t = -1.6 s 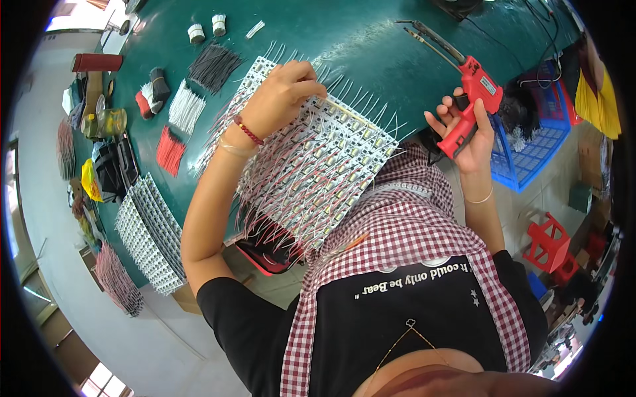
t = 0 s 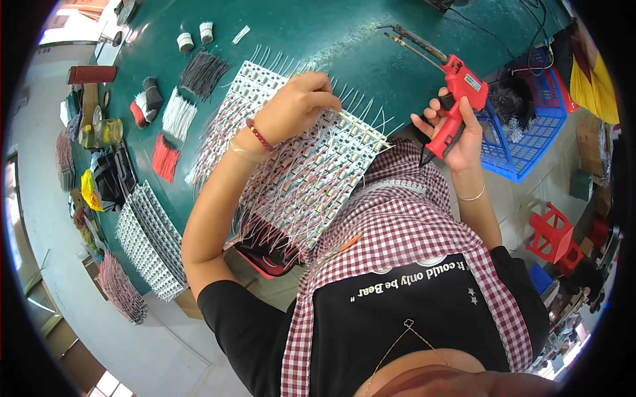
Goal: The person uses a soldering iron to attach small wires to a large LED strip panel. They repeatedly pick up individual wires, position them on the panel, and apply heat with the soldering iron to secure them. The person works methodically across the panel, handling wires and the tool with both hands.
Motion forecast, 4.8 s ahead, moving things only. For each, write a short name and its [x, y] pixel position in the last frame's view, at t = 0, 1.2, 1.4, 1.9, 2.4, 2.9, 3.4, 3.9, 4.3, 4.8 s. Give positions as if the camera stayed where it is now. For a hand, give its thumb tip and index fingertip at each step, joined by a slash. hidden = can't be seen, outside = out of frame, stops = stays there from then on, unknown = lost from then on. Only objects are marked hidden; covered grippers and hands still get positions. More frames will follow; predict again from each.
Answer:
red soldering gun: [461, 87] [533, 100] [556, 127] [505, 120] [492, 107] [482, 106] [458, 117] [450, 116] [420, 137] [450, 118]
thin wooden stick: [356, 122] [337, 22] outside [352, 26] stops
left hand: [322, 107]/[337, 106] [293, 17]/[311, 14] outside [361, 227]/[366, 200] [364, 215]/[370, 183] [367, 209]/[362, 178] [384, 192]/[394, 167] [375, 210]/[380, 193] [372, 208]/[376, 192] [372, 197]/[355, 167]
right hand: [467, 98]/[445, 93] [531, 123]/[506, 102] [554, 150]/[533, 130] [505, 139]/[479, 123] [495, 125]/[469, 114] [483, 126]/[457, 116] [461, 139]/[434, 132] [453, 140]/[426, 134] [423, 166]/[397, 156] [451, 146]/[421, 133]

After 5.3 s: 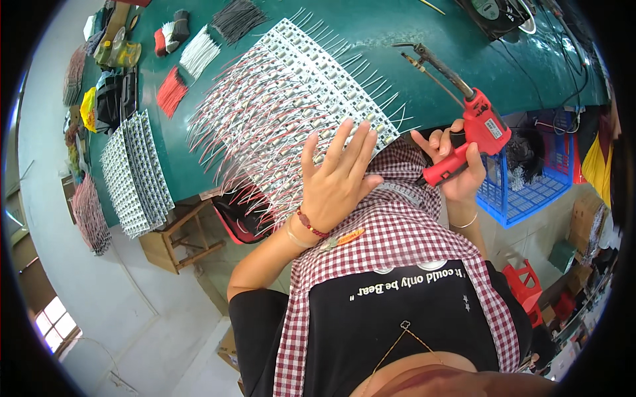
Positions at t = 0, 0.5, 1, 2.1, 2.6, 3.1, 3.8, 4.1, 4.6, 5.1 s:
red soldering gun: [484, 121] [494, 127] [498, 134] [502, 127] [507, 130] [505, 127] [504, 128] [505, 126] stops
left hand: [379, 174]/[367, 135] [373, 175]/[357, 133] [366, 170]/[350, 130] [360, 164]/[354, 132] [370, 160]/[351, 125] [358, 158]/[341, 123] [337, 149]/[325, 114] [343, 157]/[329, 119] [341, 160]/[327, 115] [336, 145]/[313, 101]
right hand: [479, 146]/[455, 125] [488, 151]/[463, 128] [490, 158]/[466, 135] [493, 148]/[471, 126] [498, 151]/[476, 127] [496, 150]/[474, 127] [494, 152]/[469, 127] [497, 151]/[473, 126] stops

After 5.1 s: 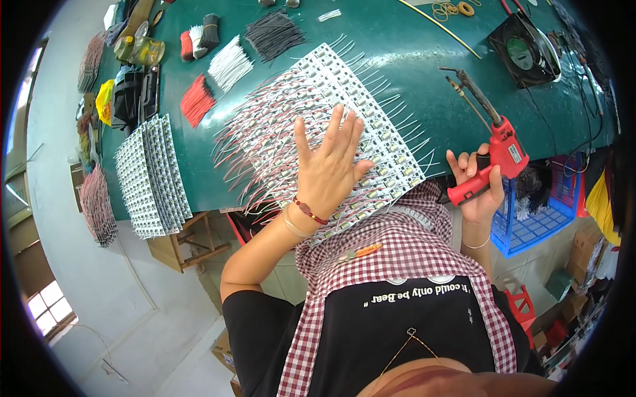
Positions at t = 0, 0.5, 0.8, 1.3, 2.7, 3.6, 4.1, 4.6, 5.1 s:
red soldering gun: [507, 148] [506, 149] [507, 150] [508, 151] [510, 154] [509, 149] [510, 148] [517, 154] [523, 160]
left hand: [374, 159]/[358, 122] [374, 163]/[358, 127] [372, 152]/[353, 116] [369, 155]/[349, 115] [348, 122]/[325, 84] [321, 109]/[305, 74] [316, 100]/[298, 66] [307, 92]/[287, 64] [311, 91]/[295, 62]

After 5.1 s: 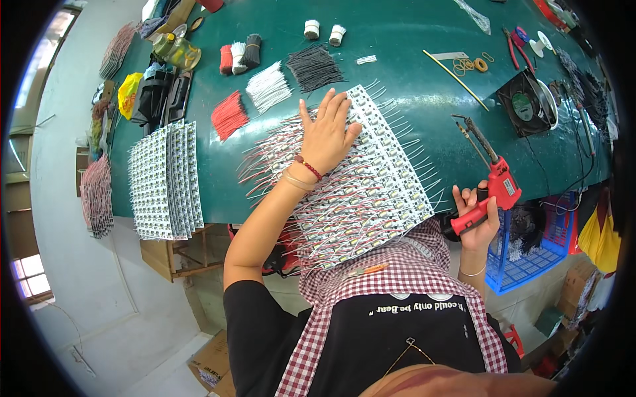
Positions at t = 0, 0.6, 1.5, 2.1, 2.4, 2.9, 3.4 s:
red soldering gun: [502, 184] [506, 157] [561, 242] [554, 260] [552, 267] [552, 250] [558, 212]
left hand: [356, 125]/[347, 102] [370, 132]/[367, 109] [496, 217]/[503, 194] [486, 267]/[499, 243] [481, 295]/[502, 275] [449, 289]/[466, 266] [410, 252]/[426, 243]
right hand: [494, 197]/[482, 184] [503, 171]/[489, 162] [556, 252]/[551, 244] [547, 271]/[543, 262] [545, 278]/[540, 269] [545, 261]/[540, 253] [550, 222]/[541, 211]

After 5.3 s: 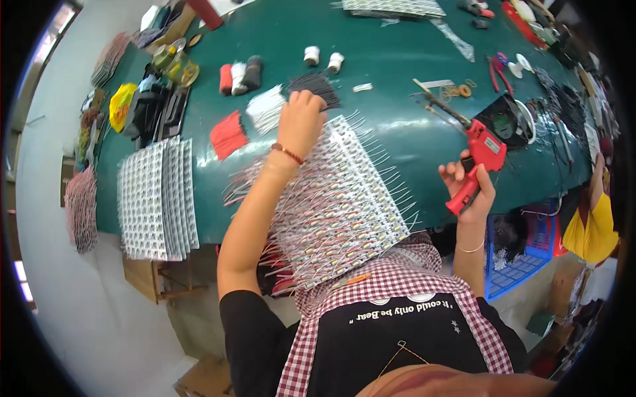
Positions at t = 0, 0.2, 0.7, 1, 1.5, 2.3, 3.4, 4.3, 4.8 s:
red soldering gun: [484, 146] [518, 159] [556, 166] [561, 172] [562, 171] [525, 171] [515, 175] [521, 156] [499, 143]
small bunch of black wires: hidden hidden hidden [397, 71] [455, 109] [357, 77] [318, 85] [413, 113] [442, 159]
left hand: [324, 125]/[322, 118] [350, 96]/[345, 90] [388, 90]/[392, 84] [396, 85]/[398, 80] [455, 106]/[458, 102] [371, 82]/[366, 80] [334, 99]/[326, 100] [420, 120]/[421, 126] [442, 161]/[443, 164]
right hand: [485, 166]/[467, 154] [514, 175]/[496, 161] [552, 181]/[542, 169] [556, 187]/[546, 174] [556, 188]/[548, 176] [519, 187]/[506, 173] [509, 192]/[496, 178] [515, 174]/[501, 160] [488, 159]/[482, 147]

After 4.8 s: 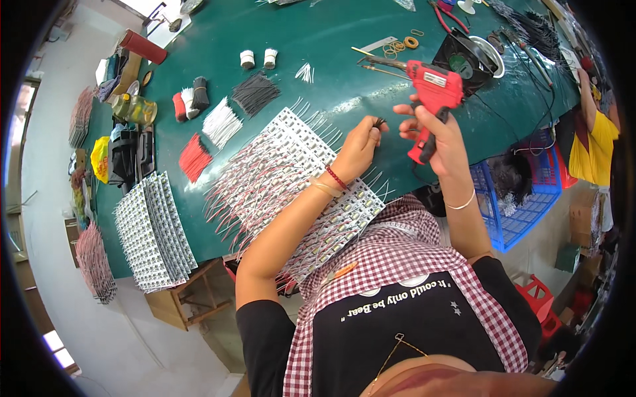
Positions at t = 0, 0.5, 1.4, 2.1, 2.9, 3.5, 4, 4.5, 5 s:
red soldering gun: [433, 85] [428, 93] [480, 105] [475, 114] [476, 115] [470, 110] [461, 107] [444, 111] [453, 106]
small bunch of black wires: [378, 124] [392, 133] [456, 152] [457, 153] [466, 145] [461, 141] [450, 140] [432, 141] [436, 147]
left hand: [377, 126]/[382, 129] [390, 136]/[395, 132] [445, 153]/[445, 168] [446, 156]/[444, 159] [456, 149]/[456, 156] [453, 147]/[453, 150] [437, 143]/[438, 146] [423, 149]/[425, 147] [423, 152]/[426, 150]
right hand: [421, 107]/[414, 97] [412, 120]/[410, 107] [480, 144]/[474, 129] [478, 152]/[473, 119] [481, 147]/[473, 122] [473, 143]/[469, 125] [465, 138]/[462, 109] [448, 142]/[445, 120] [452, 145]/[449, 139]

